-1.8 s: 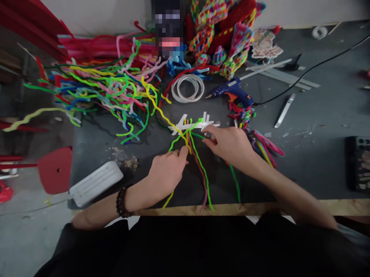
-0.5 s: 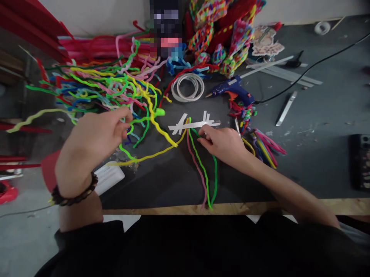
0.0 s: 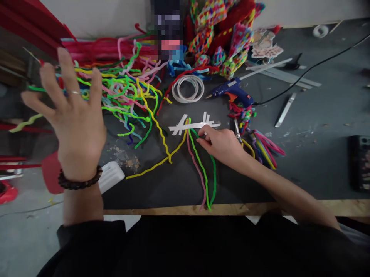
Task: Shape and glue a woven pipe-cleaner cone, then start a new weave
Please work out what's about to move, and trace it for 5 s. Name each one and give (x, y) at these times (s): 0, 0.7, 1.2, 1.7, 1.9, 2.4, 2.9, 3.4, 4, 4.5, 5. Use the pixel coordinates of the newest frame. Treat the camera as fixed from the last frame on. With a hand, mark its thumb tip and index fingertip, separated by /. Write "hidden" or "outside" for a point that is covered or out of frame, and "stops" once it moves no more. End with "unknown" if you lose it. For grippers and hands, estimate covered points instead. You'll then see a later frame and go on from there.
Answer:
dark green pipe cleaner: (213, 158) (217, 156) (221, 155) (212, 159) (209, 160) (206, 162) (203, 164) stops
right hand: (200, 140)/(201, 135) (208, 137)/(207, 135) (206, 138)/(211, 140) (200, 137)/(206, 141) (196, 135)/(199, 135) (204, 153)/(199, 143) (202, 147)/(199, 144) (202, 152)/(204, 154) (199, 133)/(194, 133) (195, 121)/(187, 126) (192, 118)/(186, 123)

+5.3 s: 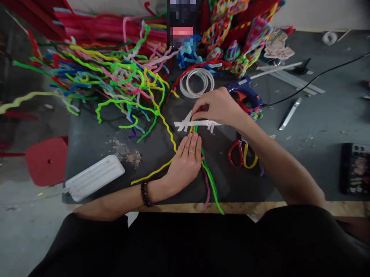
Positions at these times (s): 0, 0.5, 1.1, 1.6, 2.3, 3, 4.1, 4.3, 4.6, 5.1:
long yellow pipe cleaner: (160, 115) (160, 115) (160, 115) (162, 100) (197, 98) (164, 128) (174, 139) stops
lime green pipe cleaner: (206, 166) (206, 166) (206, 166) (206, 166) (215, 167) (217, 157) stops
left hand: (201, 157)/(201, 138) (201, 157)/(201, 137) (202, 157)/(199, 141) (201, 157)/(200, 138) (206, 154)/(206, 140) (180, 128)/(185, 122) (192, 141)/(192, 141) (191, 142)/(191, 143) (188, 142)/(190, 146) (189, 144)/(189, 148)
right hand: (193, 115)/(192, 115) (194, 113)/(192, 115) (177, 119)/(183, 123) (187, 105)/(194, 121) (236, 117)/(237, 121) (215, 132)/(211, 134) (201, 137)/(196, 136) (199, 145)/(198, 143) (199, 151)/(201, 148) (211, 141)/(204, 150)

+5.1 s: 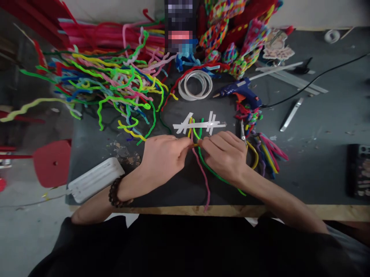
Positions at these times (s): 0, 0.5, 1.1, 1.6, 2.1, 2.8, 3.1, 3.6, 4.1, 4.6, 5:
long yellow pipe cleaner: (173, 144) (175, 142) (173, 143) (173, 147) (176, 145) (177, 141) (185, 139) (188, 155) (192, 134) (190, 137) (199, 129)
left hand: (187, 146)/(187, 150) (190, 139)/(194, 135) (181, 141)/(182, 147) (187, 148)/(188, 153) (187, 137)/(191, 141) (183, 140)/(195, 138) (188, 136)/(193, 138) (188, 153)/(197, 155) (187, 136)/(190, 137) (175, 138)/(184, 140) (184, 133)/(193, 134)
right hand: (209, 143)/(203, 152) (215, 135)/(204, 138) (205, 152)/(203, 157) (222, 133)/(211, 140) (224, 128)/(214, 132) (218, 122)/(219, 127) (223, 121)/(223, 127) (217, 122)/(222, 127) (235, 109)/(235, 119) (233, 137)/(233, 145) (247, 102)/(247, 115)

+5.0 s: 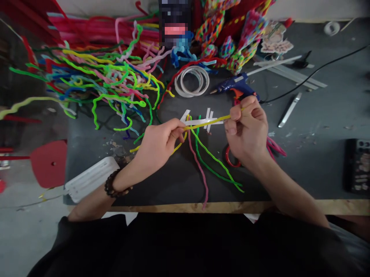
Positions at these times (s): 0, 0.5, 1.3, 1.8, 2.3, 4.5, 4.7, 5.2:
long yellow pipe cleaner: (195, 126) (197, 131) (207, 124) (217, 115) (215, 120) (209, 120) (221, 137) (225, 147)
left hand: (181, 131)/(189, 132) (180, 135)/(187, 137) (177, 134)/(188, 138) (179, 133)/(188, 135) (181, 138)/(192, 140) (180, 137)/(177, 140) (184, 140)/(185, 140) (180, 148)/(186, 150)
right hand: (243, 98)/(244, 111) (242, 102)/(251, 109) (247, 96)/(262, 101) (254, 93)/(272, 95) (256, 89)/(271, 91) (256, 109)/(279, 73) (205, 138)/(193, 140) (199, 151)/(200, 155)

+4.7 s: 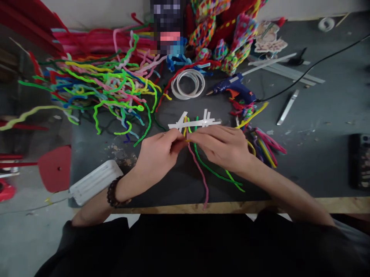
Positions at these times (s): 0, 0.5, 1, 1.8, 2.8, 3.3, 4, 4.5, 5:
long yellow pipe cleaner: (217, 137) (222, 147) (212, 149) (211, 139) (201, 138) (199, 138) (191, 141) (187, 138) (186, 144)
left hand: (181, 141)/(182, 141) (178, 149)/(184, 151) (177, 144)/(181, 152) (182, 139)/(191, 125) (169, 142)/(179, 145) (181, 140)/(190, 134) (172, 142)/(182, 146) (166, 135)/(171, 137) (173, 142)/(181, 145)
right hand: (201, 139)/(189, 141) (195, 152)/(198, 156) (202, 145)/(197, 153) (200, 138)/(195, 138) (199, 137)/(195, 137) (196, 138)/(192, 138) (205, 139)/(193, 144) (195, 137)/(191, 137) (198, 143)/(191, 149)

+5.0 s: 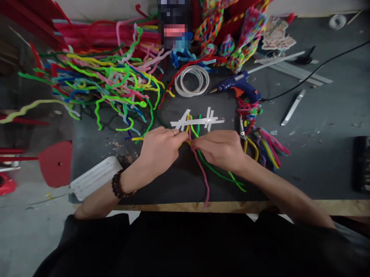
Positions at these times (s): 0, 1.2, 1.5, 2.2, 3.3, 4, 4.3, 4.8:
long yellow pipe cleaner: (188, 142) (190, 146) (193, 137) (185, 144) (187, 138) (210, 139) (205, 157) (277, 138)
left hand: (175, 139)/(183, 142) (178, 145)/(183, 150) (186, 141)/(185, 137) (177, 145)/(180, 150) (175, 141)/(178, 143) (199, 153)/(207, 156) (211, 161)/(209, 168) (205, 165)/(215, 159)
right hand: (201, 141)/(193, 147) (212, 137)/(197, 145) (211, 128)/(203, 130) (210, 137)/(200, 145) (222, 127)/(206, 133) (256, 81)/(251, 80) (238, 94)/(208, 110) (245, 93)/(234, 93)

